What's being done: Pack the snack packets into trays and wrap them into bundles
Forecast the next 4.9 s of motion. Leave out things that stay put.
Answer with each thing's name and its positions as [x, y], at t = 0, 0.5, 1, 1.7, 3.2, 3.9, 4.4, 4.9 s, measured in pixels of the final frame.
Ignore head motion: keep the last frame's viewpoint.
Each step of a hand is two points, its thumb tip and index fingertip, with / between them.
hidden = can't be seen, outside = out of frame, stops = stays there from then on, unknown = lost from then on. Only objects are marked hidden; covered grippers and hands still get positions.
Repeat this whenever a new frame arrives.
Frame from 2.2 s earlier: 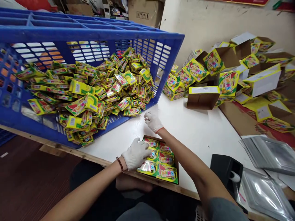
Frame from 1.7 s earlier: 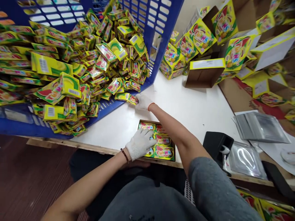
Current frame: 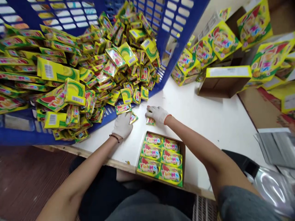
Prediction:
yellow-green snack packet: [151, 120] [156, 139] [158, 140] [177, 146] hidden hidden hidden hidden
yellow-green snack packet: [132, 118] [137, 130] [149, 136] [163, 143] [155, 142] stops
yellow-green snack packet: [123, 109] [123, 109] [123, 109] [123, 109] [123, 109] [130, 123] [136, 143] [158, 158]
yellow-green snack packet: [137, 96] [137, 96] [137, 96] [137, 96] [137, 96] [143, 129] [149, 169] [151, 171]
left hand: [131, 124]/[131, 117] [138, 139]/[133, 127] [149, 144]/[147, 130] [155, 149]/[167, 141] [184, 163]/[178, 155] [129, 129]/[129, 125] [137, 149]/[136, 136] [155, 159]/[159, 156]
right hand: [151, 116]/[147, 116] [164, 146]/[161, 135] [161, 148]/[155, 139] [174, 141]/[170, 130] [168, 120]/[163, 114] unknown

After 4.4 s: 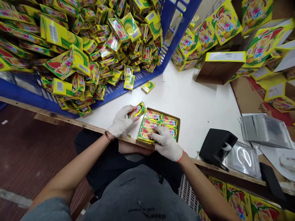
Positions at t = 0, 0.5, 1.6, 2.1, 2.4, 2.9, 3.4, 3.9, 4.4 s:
yellow-green snack packet: [137, 111] [156, 123] [154, 117] [154, 117] [154, 117] hidden hidden hidden hidden
yellow-green snack packet: [148, 87] [148, 87] [160, 110] [152, 113] [146, 112] hidden hidden hidden hidden
yellow-green snack packet: [129, 82] [129, 82] [129, 82] [130, 79] [132, 80] [160, 111] [186, 126] [159, 125] hidden
left hand: [138, 117]/[136, 108] [153, 127]/[156, 125] [155, 111]/[157, 111] [135, 88]/[129, 79] [135, 87]/[131, 81] [149, 106]/[154, 112] [161, 130]/[162, 124] [155, 113]/[155, 108] [154, 113]/[156, 108]
right hand: [156, 143]/[149, 139] [164, 134]/[161, 132] [164, 109]/[161, 105] [154, 110]/[151, 111] [149, 116]/[146, 108] unknown

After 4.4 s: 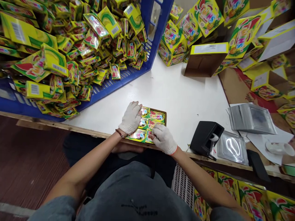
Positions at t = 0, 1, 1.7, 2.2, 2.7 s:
yellow-green snack packet: [115, 71] [111, 70] [153, 117] [155, 116] [157, 116]
yellow-green snack packet: hidden hidden hidden [95, 73] [143, 95]
left hand: [140, 111]/[142, 106] [121, 78]/[113, 72] [151, 131]/[152, 130] [108, 81]/[103, 77] [139, 92]/[141, 93]
right hand: [150, 135]/[151, 138] [146, 133]/[144, 120] [157, 121]/[155, 116] [148, 130]/[148, 119] [168, 120]/[171, 109]

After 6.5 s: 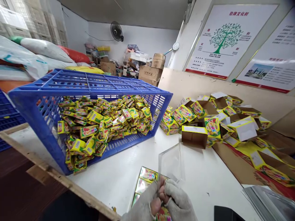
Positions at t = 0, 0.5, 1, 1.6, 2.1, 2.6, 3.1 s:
clear plastic tray cover: [171, 166] [170, 165] [169, 164] [170, 166] [168, 172] [169, 170] [170, 167]
left hand: [158, 196]/[166, 184] [160, 180]/[169, 186] [156, 196]/[162, 181] [155, 186]/[165, 183] [161, 198]/[165, 191] [160, 202]/[164, 191] [161, 193]/[165, 177]

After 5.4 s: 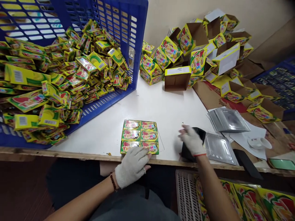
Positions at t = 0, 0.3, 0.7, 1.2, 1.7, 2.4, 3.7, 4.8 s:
left hand: [146, 161]/[150, 155] [130, 122]/[132, 115] [132, 119]/[133, 117] [128, 122]/[128, 124] [155, 137]/[157, 130] [161, 149]/[162, 132] stops

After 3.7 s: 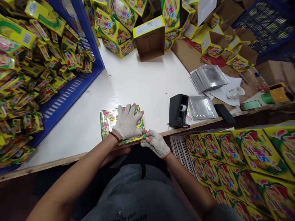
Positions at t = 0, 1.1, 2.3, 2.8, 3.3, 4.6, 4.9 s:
cardboard snack tray: [123, 125] [123, 125] [123, 126] [128, 108] [127, 103] [128, 105] [129, 105]
clear plastic tray cover: [123, 124] [121, 123] [123, 125] [127, 107] [127, 101] [128, 104] [128, 104]
left hand: [146, 130]/[142, 112] [145, 129]/[142, 111] [128, 131]/[131, 121] [129, 127]/[133, 124] [129, 123]/[133, 122] [130, 123]/[134, 118] [131, 123]/[131, 124]
right hand: [145, 138]/[147, 137] [180, 135]/[181, 140] [142, 128]/[142, 120] [161, 118]/[160, 109] [185, 122]/[182, 122] [140, 121]/[140, 122] [141, 122]/[140, 119]

